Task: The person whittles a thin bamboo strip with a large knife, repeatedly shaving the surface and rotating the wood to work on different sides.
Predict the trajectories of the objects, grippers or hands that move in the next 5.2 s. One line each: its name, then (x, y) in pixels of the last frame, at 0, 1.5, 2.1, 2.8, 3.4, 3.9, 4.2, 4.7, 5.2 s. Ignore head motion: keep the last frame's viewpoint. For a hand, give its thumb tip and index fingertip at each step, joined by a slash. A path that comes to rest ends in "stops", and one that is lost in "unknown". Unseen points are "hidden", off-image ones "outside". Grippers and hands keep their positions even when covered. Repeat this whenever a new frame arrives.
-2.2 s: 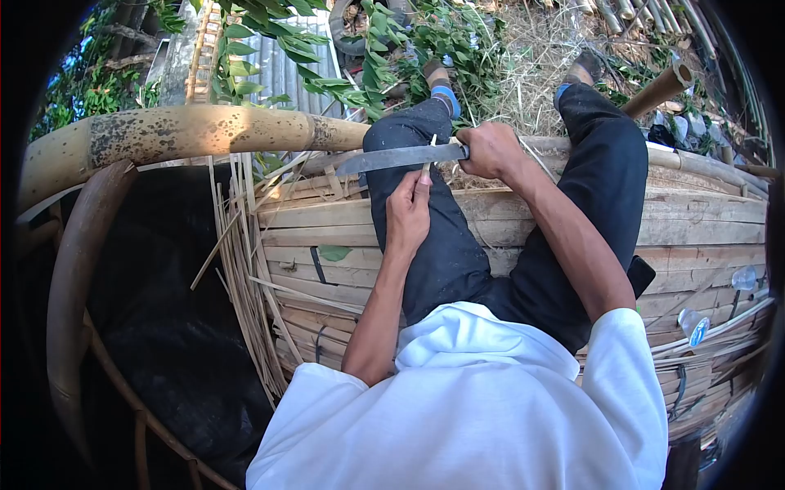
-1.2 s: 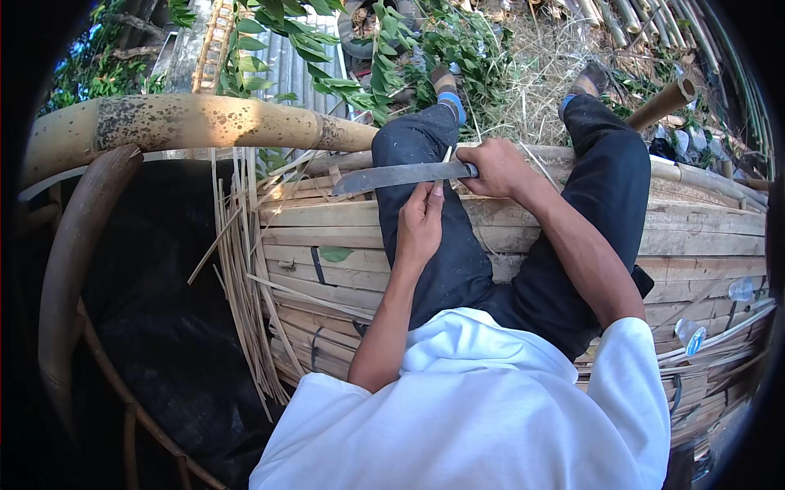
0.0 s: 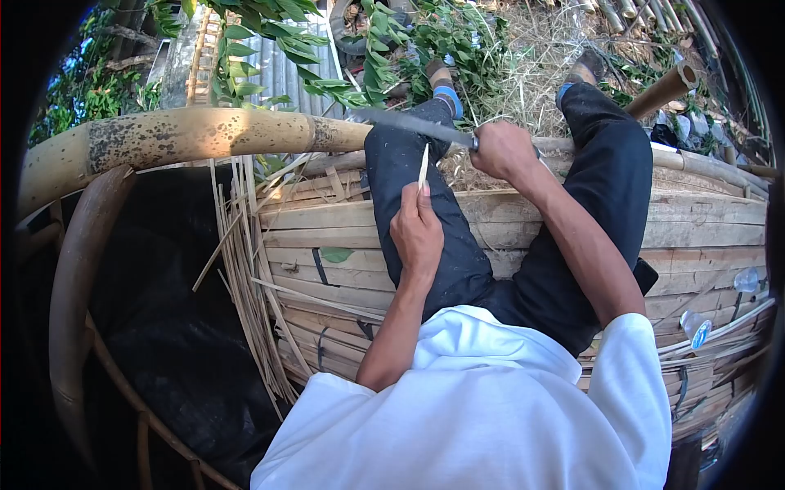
large steel knife: (429, 129) (436, 85) (394, 186) (452, 64) (394, 180) (443, 106) (457, 88) (395, 190) (482, 65)
thin pointed bamboo strip: (421, 181) (413, 184) (421, 196) (418, 187) (423, 191) (418, 192) (420, 190) (423, 199) (414, 196)
left hand: (426, 187)/(424, 190) (407, 184)/(417, 199) (416, 189)/(427, 210) (411, 183)/(422, 206) (424, 186)/(437, 186) (421, 195)/(421, 192) (418, 192)/(426, 198) (414, 187)/(431, 210) (403, 193)/(418, 216)
right hand: (483, 149)/(487, 141) (478, 118)/(483, 113) (452, 179)/(451, 164) (481, 104)/(489, 101) (452, 178)/(457, 168) (489, 139)/(497, 137) (478, 122)/(482, 120) (450, 181)/(450, 167) (492, 97)/(496, 98)

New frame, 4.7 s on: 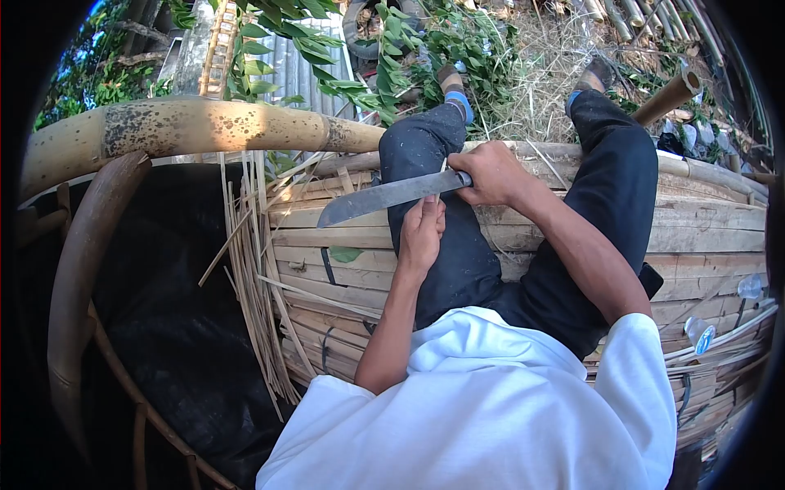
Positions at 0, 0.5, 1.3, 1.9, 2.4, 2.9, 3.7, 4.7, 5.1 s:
large steel knife: (408, 190) (494, 70) (412, 189) (464, 86) (414, 194) (438, 121) (452, 101) (448, 108) (420, 167)
thin pointed bamboo strip: (435, 198) (427, 196) (436, 197) (429, 184) (436, 202) (435, 190) (430, 190) (430, 186) (431, 182)
left hand: (428, 187)/(443, 211) (416, 192)/(430, 216) (436, 194)/(443, 194) (426, 187)/(434, 198) (430, 184)/(439, 213) (428, 181)/(430, 212) (423, 179)/(427, 210) (421, 178)/(435, 203) (431, 180)/(440, 191)
right hand: (462, 183)/(463, 169) (504, 102)/(508, 103) (467, 183)/(466, 167) (490, 125)/(495, 122) (468, 178)/(468, 163) (482, 138)/(488, 132) (499, 124)/(504, 119) (487, 143)/(492, 138) (472, 174)/(476, 162)

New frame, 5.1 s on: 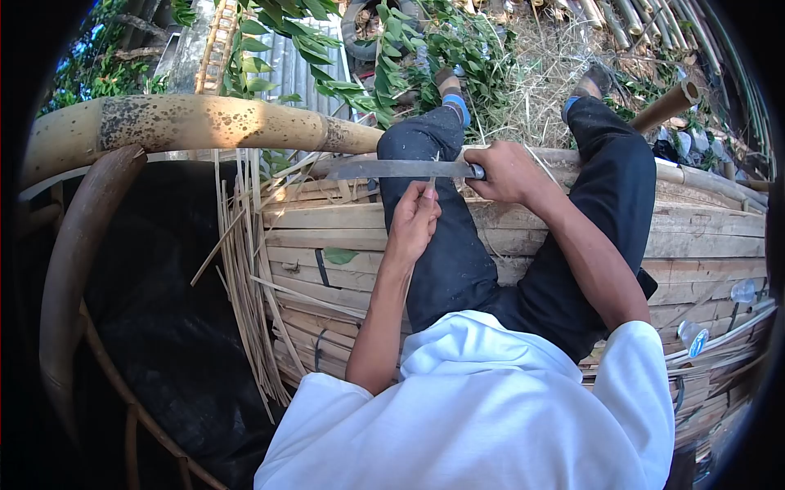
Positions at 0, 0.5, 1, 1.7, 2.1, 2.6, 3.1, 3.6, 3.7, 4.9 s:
large steel knife: (420, 169) (446, 117) (422, 172) (444, 134) (421, 174) (421, 186) (495, 69) (413, 163) (409, 167) (425, 171)
right hand: (471, 178)/(476, 166) (489, 151)/(493, 148) (472, 179)/(480, 170) (487, 156)/(492, 148) (475, 167)/(477, 159) (472, 180)/(476, 167) (505, 116)/(511, 121) (468, 174)/(472, 165) (466, 178)/(469, 168) (480, 170)/(479, 157)

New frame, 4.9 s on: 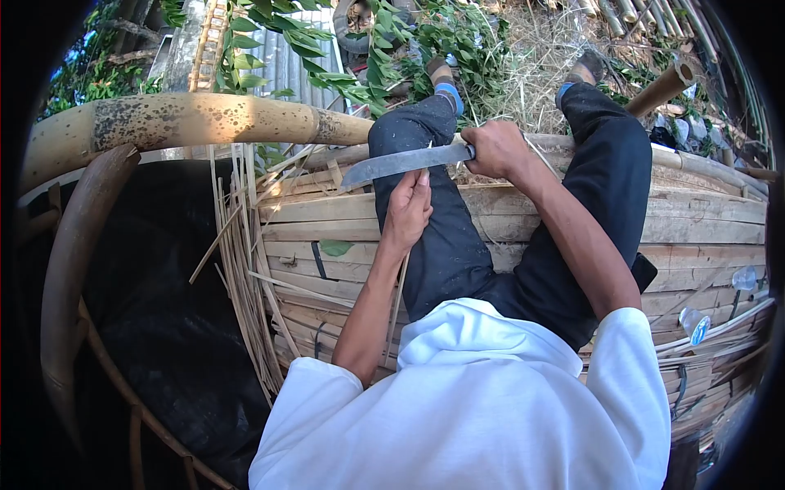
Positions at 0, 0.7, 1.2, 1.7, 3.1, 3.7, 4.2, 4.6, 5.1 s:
large steel knife: (417, 159) (417, 172) (449, 95) (413, 164) (419, 153) (472, 105) (405, 166) (469, 96) (450, 118)
thin pointed bamboo strip: (422, 175) (429, 183) (427, 177) (433, 179) (428, 181) (442, 184) (425, 179) (434, 186) (424, 172)
left hand: (426, 169)/(436, 179) (431, 179)/(439, 188) (433, 175)/(437, 182) (439, 177)/(439, 185) (436, 176)/(437, 178) (446, 188)/(440, 175) (431, 176)/(438, 174) (435, 186)/(441, 186) (428, 170)/(431, 182)
right hand: (472, 156)/(471, 143) (470, 161)/(472, 149) (485, 129)/(490, 127) (470, 163)/(472, 154) (474, 159)/(476, 151) (514, 126)/(521, 125) (464, 173)/(465, 165) (504, 119)/(514, 119) (452, 141)/(458, 138)

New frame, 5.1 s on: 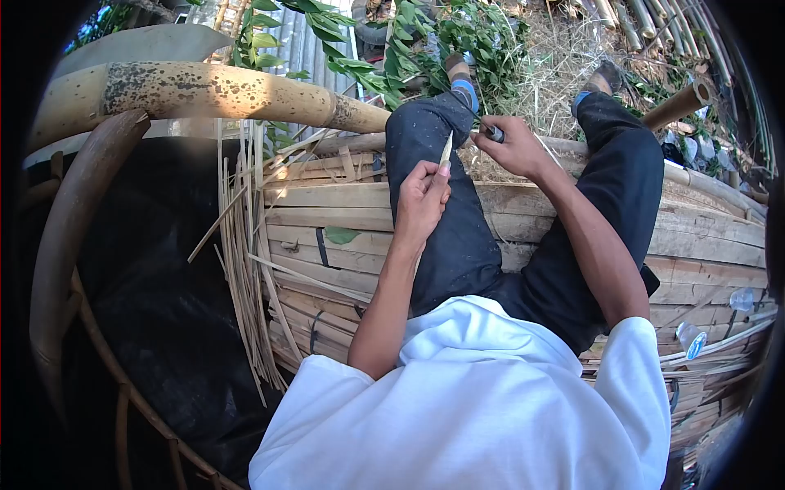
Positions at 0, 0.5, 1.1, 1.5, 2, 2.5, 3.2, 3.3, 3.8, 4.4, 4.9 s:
large steel knife: (472, 113) (478, 72) (424, 154) (517, 55) (428, 167) (487, 64) (532, 61) (521, 52) (453, 102) (448, 108) (437, 129)
left hand: (447, 162)/(449, 174) (459, 167)/(462, 182) (439, 161)/(446, 188) (430, 158)/(439, 186) (443, 163)/(448, 186) (440, 153)/(446, 181) (433, 161)/(441, 190) (438, 159)/(446, 184) (444, 164)/(450, 185) (453, 169)/(450, 183) (447, 172)/(449, 175)
right hand: (472, 136)/(478, 133) (462, 126)/(471, 142) (474, 158)/(478, 147) (521, 97)/(528, 107) (483, 161)/(481, 146) (511, 105)/(515, 105) (535, 89)/(544, 96) (522, 90)/(530, 99) (490, 135)/(490, 126) (497, 133)/(503, 127) (489, 148)/(495, 141)

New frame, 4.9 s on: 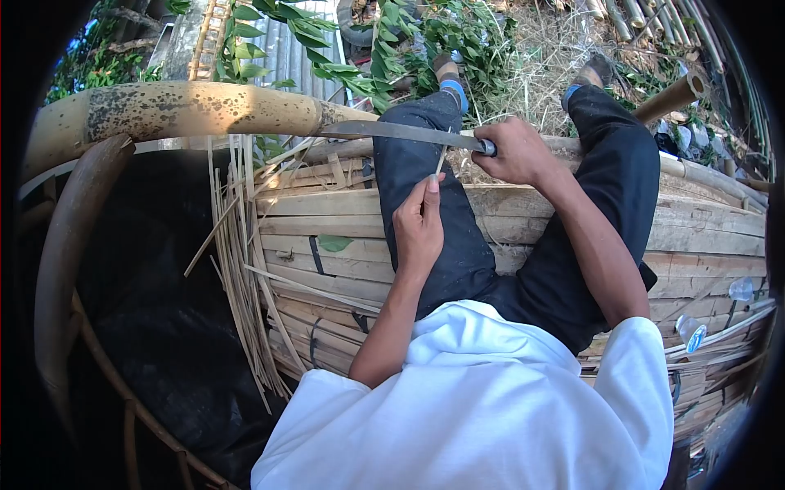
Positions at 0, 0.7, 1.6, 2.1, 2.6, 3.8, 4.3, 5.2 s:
large steel knife: (423, 135) (487, 75) (442, 90) (436, 96) (449, 84) (407, 156) (468, 63) (406, 169)
thin pointed bamboo strip: (437, 174) (428, 174) (423, 182) (426, 181) (424, 180) (427, 186) (411, 194) (428, 186)
left hand: (435, 179)/(437, 181) (424, 178)/(434, 195) (414, 175)/(425, 200) (416, 173)/(429, 199) (415, 171)/(429, 197) (419, 172)/(422, 206) (396, 164)/(415, 193) (422, 174)/(433, 196)
right hand: (478, 151)/(483, 144) (496, 104)/(501, 102) (464, 142)/(449, 116) (456, 159)/(433, 124) (456, 148)/(435, 116) (466, 159)/(468, 148) (493, 105)/(495, 103) (466, 163)/(468, 151)

